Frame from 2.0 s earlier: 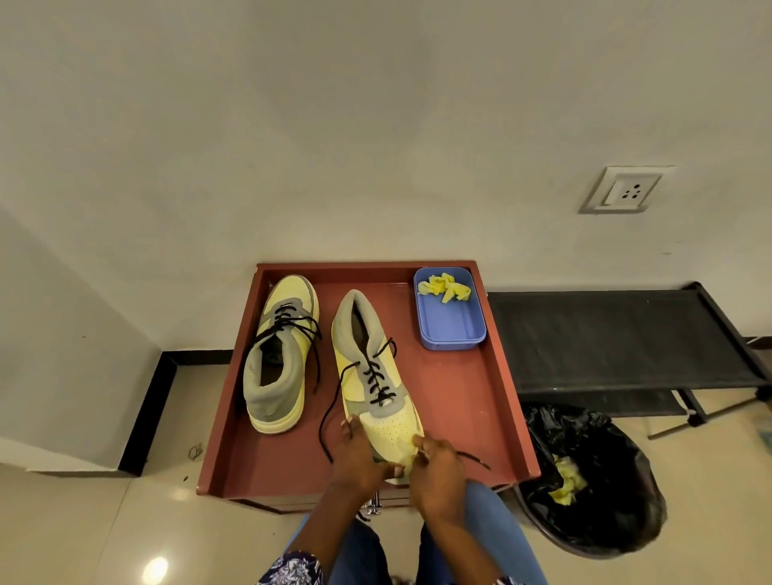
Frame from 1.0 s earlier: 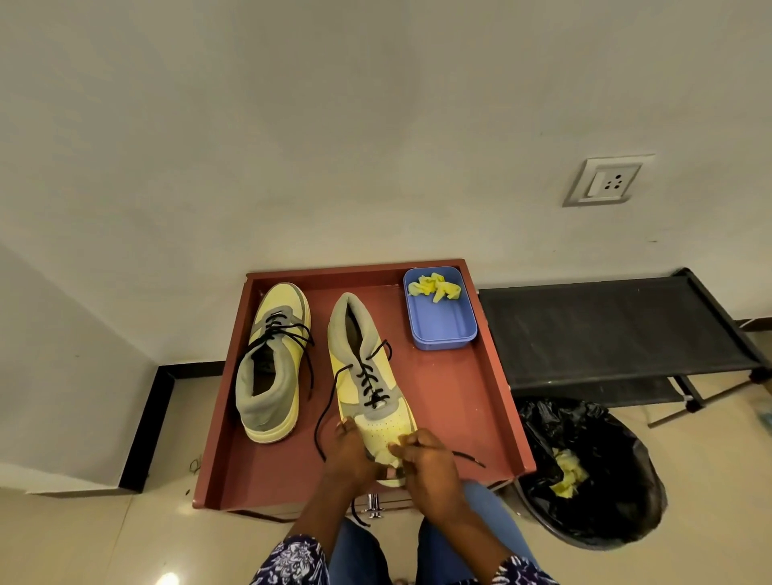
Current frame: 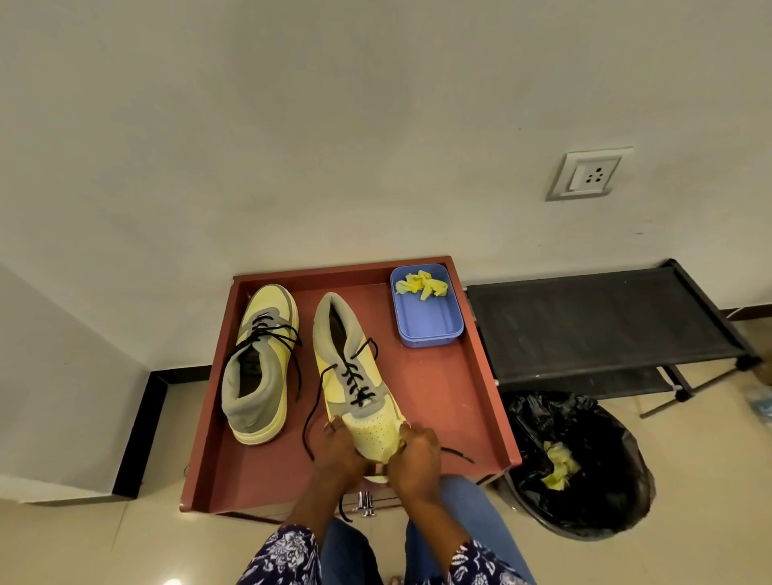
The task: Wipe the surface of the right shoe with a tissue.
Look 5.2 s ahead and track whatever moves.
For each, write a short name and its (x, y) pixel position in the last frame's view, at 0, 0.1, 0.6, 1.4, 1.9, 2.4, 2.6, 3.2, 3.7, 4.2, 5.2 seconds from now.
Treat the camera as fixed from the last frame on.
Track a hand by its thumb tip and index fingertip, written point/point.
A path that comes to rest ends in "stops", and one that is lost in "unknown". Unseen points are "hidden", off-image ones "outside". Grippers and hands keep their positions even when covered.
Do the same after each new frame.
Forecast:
yellow and grey sneaker with black laces: (356, 384) (357, 384) (356, 384) (357, 386) (354, 385) (345, 390) (331, 400) (337, 407) stops
crumpled yellow tissue: (402, 429) (409, 442) (403, 438) (375, 366) (384, 382) (368, 419) (344, 437) (414, 372) (394, 363) (365, 409) (357, 424)
left hand: (382, 462)/(348, 416) (382, 461)/(351, 414) (387, 461)/(337, 410) (384, 461)/(336, 412) (387, 459)/(337, 411) (359, 463)/(330, 430) (347, 462)/(315, 432) (333, 453)/(303, 404) stops
right hand: (398, 445)/(395, 428) (394, 452)/(397, 441) (400, 449)/(396, 438) (388, 376)/(376, 361) (394, 399)/(380, 381) (371, 420)/(361, 405) (344, 441)/(339, 423) (413, 373)/(412, 359) (393, 374)/(392, 358) (353, 418)/(353, 405) (360, 431)/(351, 422)

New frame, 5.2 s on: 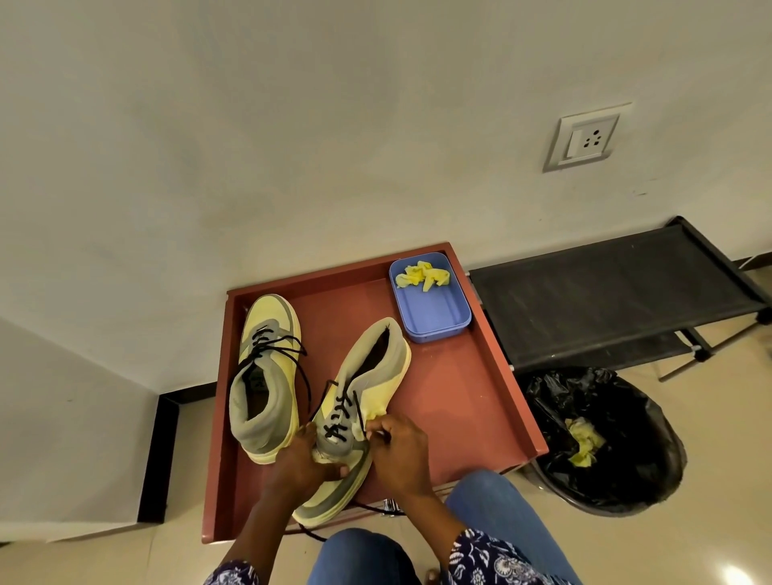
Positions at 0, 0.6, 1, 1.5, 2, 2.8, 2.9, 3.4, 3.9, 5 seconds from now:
yellow and grey sneaker with black laces: (350, 416) (353, 415) (353, 416) (352, 415) (352, 416) (354, 415) (353, 417) (357, 425) (365, 436) (361, 431)
crumpled yellow tissue: (373, 431) (408, 370) (406, 374) (403, 415) (368, 455) (357, 482) (351, 489) (453, 421) (465, 380) (445, 377)
left hand: (351, 463)/(316, 412) (350, 463)/(312, 414) (350, 461)/(311, 413) (350, 461)/(314, 413) (351, 463)/(319, 415) (351, 460)/(315, 414) (351, 460)/(315, 414) (342, 471)/(317, 409) (369, 454)/(336, 401) (360, 453)/(346, 405)
right hand: (377, 438)/(366, 430) (405, 377)/(403, 372) (398, 390)/(392, 385) (407, 427)/(396, 416) (364, 457)/(362, 448) (358, 487)/(348, 495) (357, 489)/(349, 491) (456, 425)/(453, 415) (465, 378)/(463, 372) (443, 384)/(431, 372)

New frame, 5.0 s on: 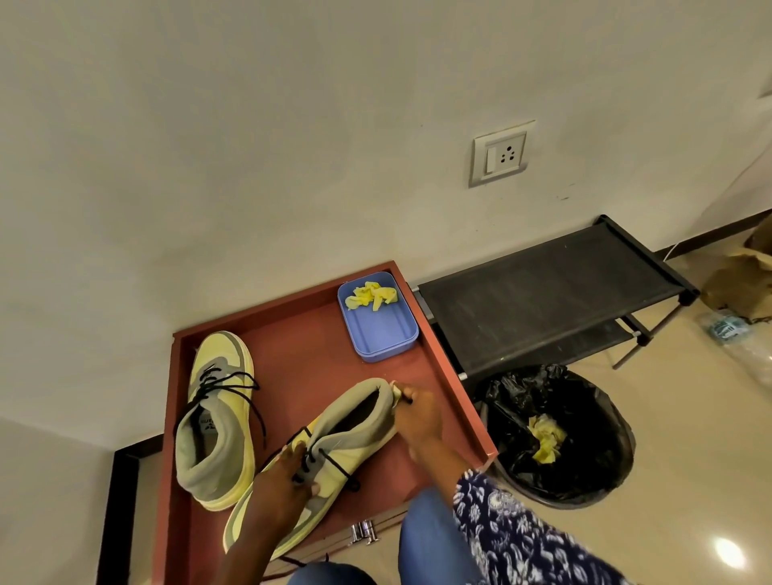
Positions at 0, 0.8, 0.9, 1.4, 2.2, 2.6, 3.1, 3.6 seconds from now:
yellow and grey sneaker with black laces: (316, 461) (317, 466) (315, 469) stops
crumpled yellow tissue: (397, 393) (388, 442) (393, 441) (403, 408) (399, 402) (391, 442) (403, 416) (394, 398)
left hand: (315, 484)/(300, 436) (314, 488)/(298, 437) (312, 490)/(299, 439) (309, 496)/(303, 448) (310, 497)/(304, 446) (314, 500)/(305, 447) (312, 491)/(305, 440) (316, 489)/(305, 437)
right hand: (395, 401)/(383, 391) (397, 445)/(385, 444) (401, 441)/(386, 436) (403, 425)/(393, 409) (404, 413)/(394, 397) (390, 442)/(389, 434) (401, 421)/(390, 413) (397, 399)/(379, 397)

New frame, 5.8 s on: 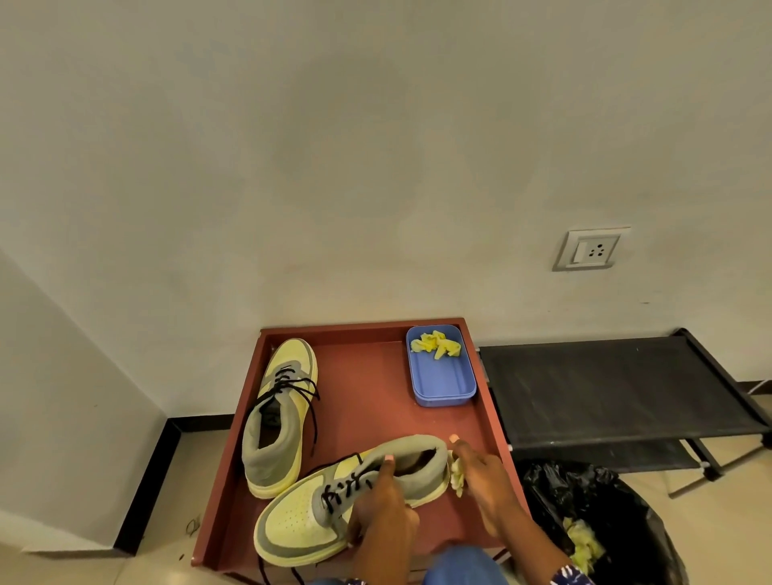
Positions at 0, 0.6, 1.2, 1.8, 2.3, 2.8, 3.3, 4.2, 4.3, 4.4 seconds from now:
yellow and grey sneaker with black laces: (352, 495) (391, 500) (388, 453) (370, 443) (366, 444) (373, 446) stops
crumpled yellow tissue: (457, 473) (488, 453) (463, 462) (414, 501) (411, 476) (411, 516) (384, 524) (355, 536) (361, 538) (372, 542)
left hand: (397, 453)/(387, 483) (428, 493)/(417, 487) (386, 452)/(375, 454) (369, 439)/(364, 432) (365, 479)/(362, 470) (365, 483)/(358, 462) (364, 482)/(356, 463) stops
right hand: (450, 439)/(453, 477) (484, 427)/(481, 452) (460, 447)/(450, 469) (411, 490)/(395, 481) (412, 489)/(409, 459) (405, 525)/(402, 506) (375, 528)/(390, 521) (353, 538)/(358, 535) (358, 545)/(366, 538) (373, 550)/(381, 538)

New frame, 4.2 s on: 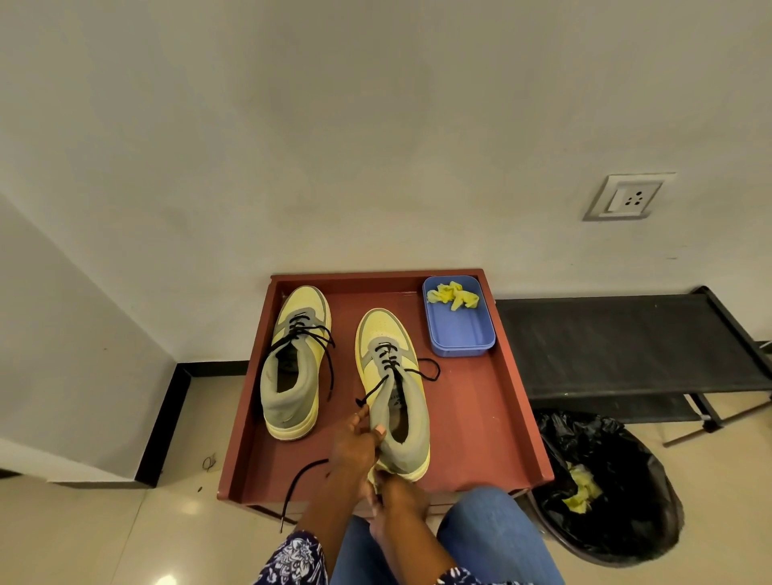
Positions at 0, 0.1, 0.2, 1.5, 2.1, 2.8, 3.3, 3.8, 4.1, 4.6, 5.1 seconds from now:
crumpled yellow tissue: (375, 476) (381, 478) (391, 482) (430, 442) (414, 399) (425, 424) (425, 444) (397, 471) (396, 472) (418, 457) (481, 439)
left hand: (383, 431)/(370, 409) (382, 430)/(369, 409) (381, 430)/(369, 409) (381, 429)/(373, 412) (381, 427)/(374, 411) (380, 429)/(374, 412) (380, 429)/(375, 412) (379, 431)/(377, 430) (379, 452)/(384, 471) (425, 485)/(434, 481) (501, 469)/(509, 463)
right hand: (373, 478)/(379, 476) (378, 485)/(386, 478) (393, 489)/(401, 479) (426, 450)/(426, 427) (422, 401)/(407, 379) (432, 437)/(426, 413) (420, 454)/(412, 452) (410, 475)/(403, 462) (407, 487)/(403, 476) (438, 479)/(427, 470) (523, 474)/(515, 463)

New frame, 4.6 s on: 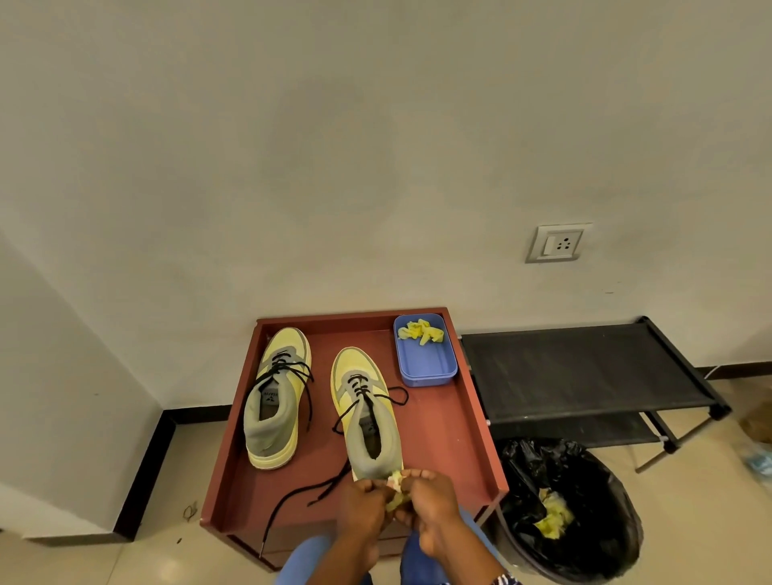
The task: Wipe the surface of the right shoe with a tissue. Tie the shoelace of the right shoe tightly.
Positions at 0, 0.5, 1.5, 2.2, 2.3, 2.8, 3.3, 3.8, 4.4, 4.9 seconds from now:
crumpled yellow tissue: (396, 489) (454, 467) (553, 504) stops
left hand: (392, 500)/(399, 495) (456, 478)/(461, 471) (579, 463)/(576, 450) (443, 430)/(442, 421) (423, 425)/(422, 415) (358, 424)/(342, 412) (362, 414)/(354, 410) (346, 409)/(343, 424) (340, 408)/(340, 420) (346, 411)/(345, 426)
right hand: (402, 492)/(392, 484) (474, 481)/(466, 471) (637, 478)/(640, 467) (474, 438)/(470, 429) (452, 432)/(447, 423) (385, 424)/(383, 415) (381, 418)/(385, 402) (377, 420)/(389, 420) (410, 377)/(427, 397) (414, 335)/(429, 363)

